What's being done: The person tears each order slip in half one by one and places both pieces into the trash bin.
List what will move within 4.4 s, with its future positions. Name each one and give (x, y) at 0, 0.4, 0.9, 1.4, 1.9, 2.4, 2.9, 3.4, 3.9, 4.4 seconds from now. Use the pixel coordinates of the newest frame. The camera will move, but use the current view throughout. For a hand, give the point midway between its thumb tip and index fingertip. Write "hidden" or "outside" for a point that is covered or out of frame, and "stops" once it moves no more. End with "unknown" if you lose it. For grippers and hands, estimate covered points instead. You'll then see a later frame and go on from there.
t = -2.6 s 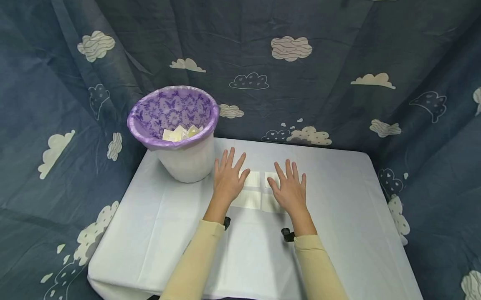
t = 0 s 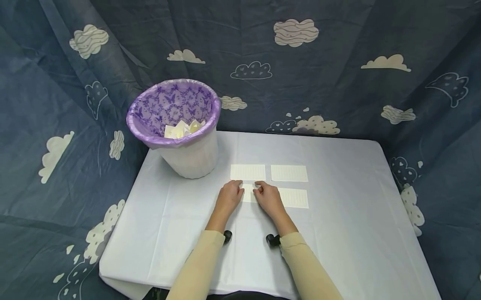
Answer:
white paper order slip: (249, 193) (249, 193) (248, 193) (248, 194) (250, 195) (250, 193) (256, 184) stops
left hand: (250, 185) (251, 185) (252, 185) (254, 186) (255, 187) (257, 184) (262, 179) (264, 176) stops
right hand: (261, 186) (261, 186) (259, 185) (258, 187) (259, 188) (260, 185) (264, 180) (265, 177) stops

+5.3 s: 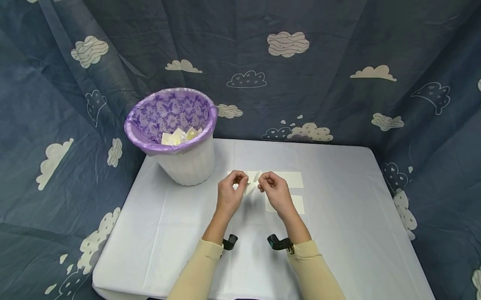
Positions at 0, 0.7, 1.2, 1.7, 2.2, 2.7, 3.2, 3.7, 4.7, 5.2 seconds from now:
white paper order slip: (252, 186) (250, 181) (249, 177) (249, 174) (236, 168) (231, 157) (209, 137) (180, 130) (182, 134) hidden
left hand: (254, 177) (250, 175) (246, 173) (242, 173) (238, 171) (234, 162) (210, 144) (184, 136) (176, 134) (184, 135)
right hand: (266, 180) (268, 180) (273, 179) (281, 177) (288, 176) (280, 160) (254, 135) (219, 122) (205, 120) (217, 124)

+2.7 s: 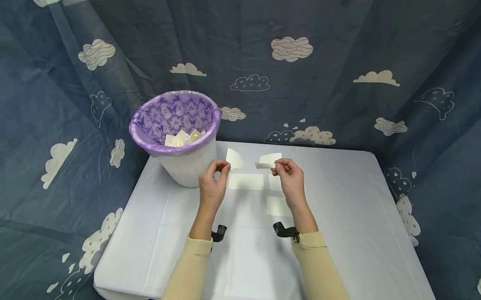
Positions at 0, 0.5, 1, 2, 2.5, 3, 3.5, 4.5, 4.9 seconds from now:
white paper order slip: (234, 159) (212, 139) (184, 132) (186, 136) hidden hidden hidden hidden hidden
left hand: (236, 165) (214, 146) (188, 138) (180, 135) (187, 136) (226, 149) (239, 160) (249, 173) (251, 173)
right hand: (282, 163) (257, 138) (223, 125) (209, 122) (220, 126) (255, 144) (267, 159) (261, 173) (260, 174)

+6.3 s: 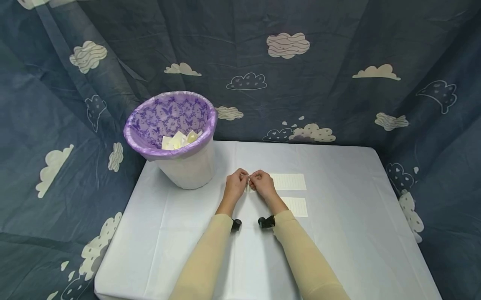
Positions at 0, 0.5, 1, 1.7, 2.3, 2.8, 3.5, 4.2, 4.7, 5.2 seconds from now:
white paper order slip: (248, 183) (251, 190) (253, 190) (267, 197) (284, 207) (287, 202) (284, 196) (277, 199) (273, 198) (271, 190)
right hand: (257, 177) (257, 177) (259, 173) (263, 172) (264, 171) (264, 172) (263, 172) (264, 171) (269, 169) (272, 169)

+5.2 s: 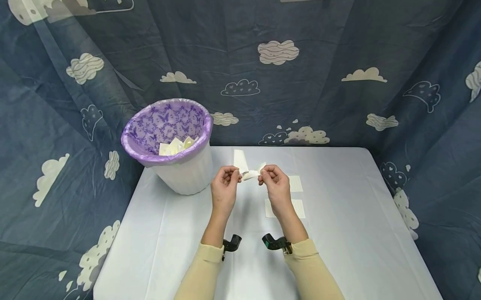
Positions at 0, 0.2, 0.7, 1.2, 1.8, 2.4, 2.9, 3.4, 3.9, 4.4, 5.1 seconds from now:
white paper order slip: (247, 171) (247, 170) (241, 164) (229, 166) (230, 155) (192, 137) (164, 132) (155, 134) (156, 136) hidden hidden
left hand: (246, 170) (245, 171) (241, 171) (237, 171) (234, 165) (199, 151) (176, 142) (172, 142) (175, 141) (177, 140) (215, 148)
right hand: (267, 171) (269, 171) (274, 170) (280, 170) (277, 160) (256, 136) (221, 128) (202, 131) (200, 130) (206, 131) (242, 151)

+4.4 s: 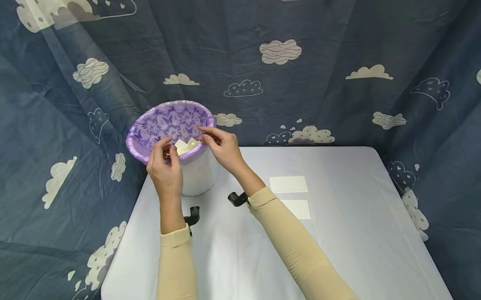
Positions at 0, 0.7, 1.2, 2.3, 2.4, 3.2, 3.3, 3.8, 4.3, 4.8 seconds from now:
white paper order slip: (296, 209) (296, 209) (296, 209) (296, 209) (296, 209) (287, 205) (287, 205) (287, 206) (283, 210) (278, 212)
left hand: (180, 142) (217, 149) (257, 166) (283, 191) (284, 193) (289, 200) (290, 200) (292, 202) (289, 201) (286, 199)
right hand: (208, 132) (245, 151) (271, 170) (301, 192) (302, 193) (300, 196) (300, 196) (297, 197) (292, 202) (287, 201)

